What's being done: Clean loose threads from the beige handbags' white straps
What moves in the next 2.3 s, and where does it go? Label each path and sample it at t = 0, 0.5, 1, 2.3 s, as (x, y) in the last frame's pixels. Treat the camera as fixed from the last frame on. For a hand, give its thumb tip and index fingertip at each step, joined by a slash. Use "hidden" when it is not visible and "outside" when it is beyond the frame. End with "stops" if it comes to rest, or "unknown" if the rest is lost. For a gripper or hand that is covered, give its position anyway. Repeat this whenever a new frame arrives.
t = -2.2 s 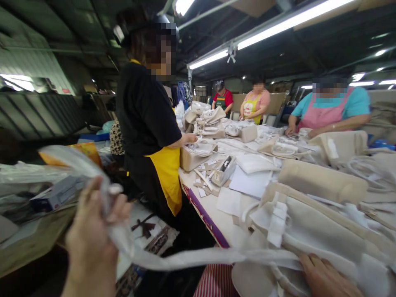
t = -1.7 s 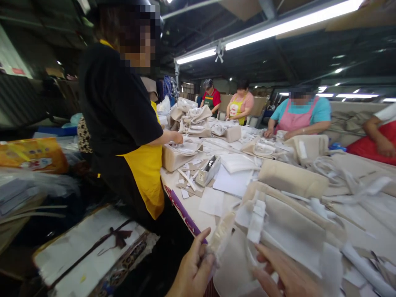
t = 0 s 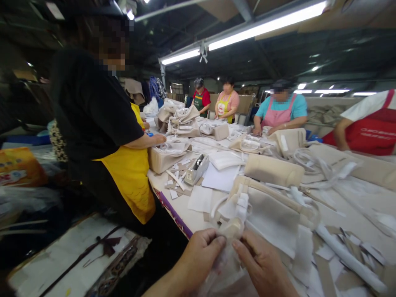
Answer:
white-wrapped handbag strap: (229, 243) (228, 256) (235, 238) (237, 244)
left hand: (229, 236)/(230, 247) (227, 243)/(226, 251) (227, 248)/(232, 249) (240, 242)/(237, 244)
right hand: (236, 241)/(235, 241) (241, 245)/(230, 234) (240, 228)/(239, 227) (243, 243)/(233, 231)

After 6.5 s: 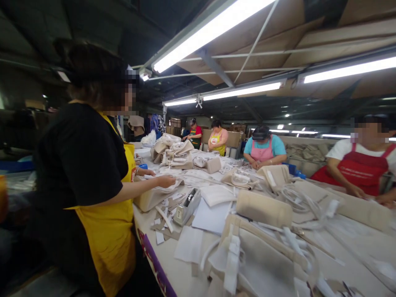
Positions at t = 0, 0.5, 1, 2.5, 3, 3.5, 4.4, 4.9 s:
white-wrapped handbag strap: hidden hidden outside outside (253, 288) (261, 285) (261, 290) outside

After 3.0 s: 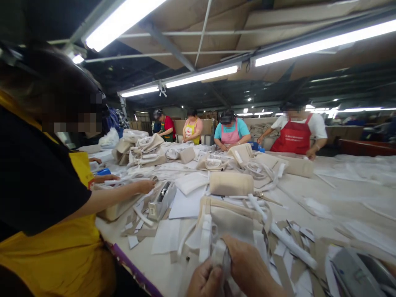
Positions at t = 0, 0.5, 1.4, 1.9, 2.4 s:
white-wrapped handbag strap: (220, 257) (226, 252) (230, 255) (234, 261) (231, 259)
right hand: (229, 256)/(223, 258) (233, 243)/(227, 239) (229, 247)/(225, 250) (231, 254)/(232, 257) (234, 258)/(233, 258)

